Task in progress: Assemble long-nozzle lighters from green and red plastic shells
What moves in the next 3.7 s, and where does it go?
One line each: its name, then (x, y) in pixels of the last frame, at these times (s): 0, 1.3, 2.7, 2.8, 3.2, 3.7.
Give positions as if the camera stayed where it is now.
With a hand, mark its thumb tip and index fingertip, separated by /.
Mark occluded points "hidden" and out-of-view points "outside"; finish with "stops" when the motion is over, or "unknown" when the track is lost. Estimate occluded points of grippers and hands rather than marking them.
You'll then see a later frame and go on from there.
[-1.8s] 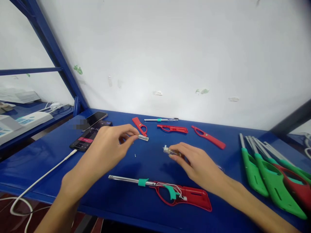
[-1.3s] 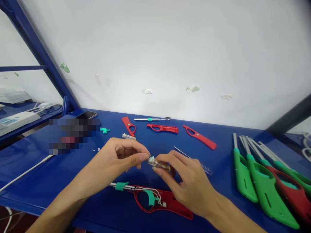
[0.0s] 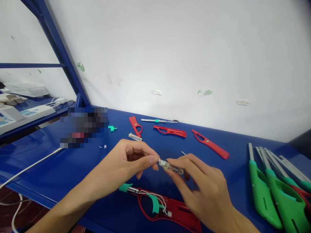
clear plastic fuel tank: (171, 168) (169, 173) (167, 177) (167, 177) (169, 173) (177, 159)
left hand: (163, 157)/(159, 165) (165, 161)/(150, 175) (172, 173)/(158, 190) (173, 173)/(158, 190) (170, 166)/(157, 188) (155, 188)/(163, 201)
right hand: (170, 166)/(168, 165) (170, 171)/(164, 173) (181, 182)/(166, 188) (181, 181)/(166, 186) (174, 171)/(167, 181) (174, 164)/(171, 159)

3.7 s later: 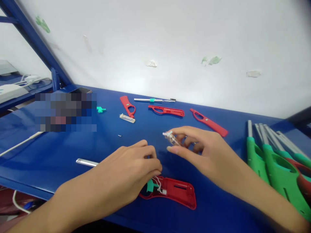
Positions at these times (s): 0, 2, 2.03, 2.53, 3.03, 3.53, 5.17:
clear plastic fuel tank: (173, 138) (187, 206) (186, 206) (185, 202) (185, 201) (179, 168) (173, 170)
red lighter body with metal nozzle and green trigger: (152, 186) (158, 187) (158, 187) (156, 185) (154, 183) (152, 180) (151, 180)
left hand: (148, 169)/(157, 180) (152, 183)/(156, 169) (152, 182)/(156, 169) unknown
right hand: (169, 144)/(166, 139) outside/(194, 223) outside/(194, 222) (189, 231)/(193, 221) (188, 225)/(190, 220) (171, 176)/(169, 180) (166, 175)/(161, 179)

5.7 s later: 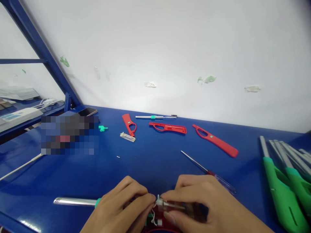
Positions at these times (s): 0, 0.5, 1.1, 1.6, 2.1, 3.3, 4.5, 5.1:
red lighter body with metal nozzle and green trigger: (149, 217) (149, 216) (149, 217) (147, 221) (146, 220) (143, 217) (148, 212) (147, 211)
right hand: (168, 213)/(166, 231) (172, 208)/(163, 219) (166, 206)/(160, 221) (167, 202)/(158, 218) (166, 202)/(157, 215) (167, 203)/(161, 214) (175, 201)/(165, 215) (176, 198)/(172, 210)

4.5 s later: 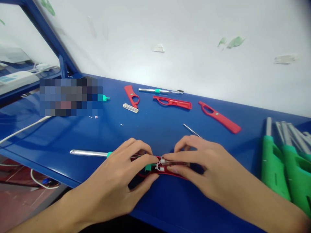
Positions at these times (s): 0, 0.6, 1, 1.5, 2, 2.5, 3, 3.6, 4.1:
clear plastic fuel tank: (173, 162) (174, 163) (179, 164) stops
red plastic cover shell: (220, 118) (220, 118) (220, 118) (220, 118) (216, 120) (212, 120) (214, 113) (209, 124) (194, 143)
left hand: (153, 167)/(161, 164) (153, 166)/(161, 166) (153, 166)/(163, 166) (160, 174)/(162, 161) (158, 171)/(164, 158) (157, 167)/(163, 163) (156, 168)/(163, 163) (157, 168)/(164, 163) (143, 159)/(154, 144)
right hand: (172, 161)/(163, 170) (173, 159)/(169, 167) (184, 144)/(178, 152) (206, 123)/(204, 118) (209, 129)/(213, 120) (210, 129)/(211, 118) (225, 124)/(216, 105) (219, 125)/(195, 110) (204, 150)/(182, 129)

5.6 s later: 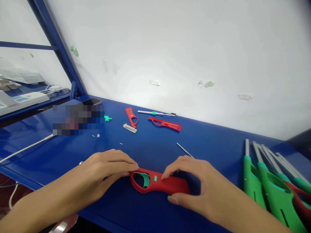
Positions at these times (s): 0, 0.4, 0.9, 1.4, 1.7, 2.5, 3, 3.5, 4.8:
red lighter body with metal nozzle and green trigger: (143, 179) (143, 181) (144, 181) (144, 181) (145, 180) (144, 170) (144, 175) (144, 169) (147, 170)
red plastic cover shell: (159, 182) (158, 182) (159, 183) (159, 183) (160, 182) (157, 169) (156, 176) (159, 174) (160, 173)
left hand: (123, 166)/(140, 172) (128, 169)/(140, 174) (128, 168)/(141, 174) (129, 168)/(140, 178) (129, 165)/(140, 176) (126, 167)/(151, 164) (134, 168)/(143, 177) (131, 174)/(148, 171) (124, 144)/(131, 141)
right hand: (170, 198)/(163, 185) (169, 197)/(161, 185) (171, 197)/(162, 186) (168, 196)/(164, 191) (171, 194)/(166, 184) (163, 176)/(156, 171) (160, 179)/(153, 175) (158, 176)/(156, 178) (152, 179)/(169, 198)

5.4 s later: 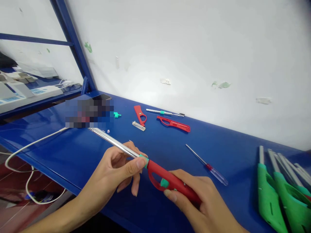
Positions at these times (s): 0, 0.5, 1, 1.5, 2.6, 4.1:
red lighter body with metal nozzle and green trigger: (158, 175) (157, 175) (152, 181) (155, 181) (165, 176) (171, 169)
red plastic cover shell: (173, 182) (172, 183) (165, 184) (167, 185) (176, 197) (186, 187)
left hand: (152, 158)/(144, 164) (147, 151)/(147, 159) (142, 154)/(147, 160) (146, 153)/(148, 155) (154, 131)/(158, 158) (167, 143)/(167, 142)
right hand: (162, 187)/(160, 191) (157, 189)/(164, 203) (159, 185)/(153, 206) (153, 185)/(163, 208) (180, 173)/(147, 193) (179, 167)/(163, 183)

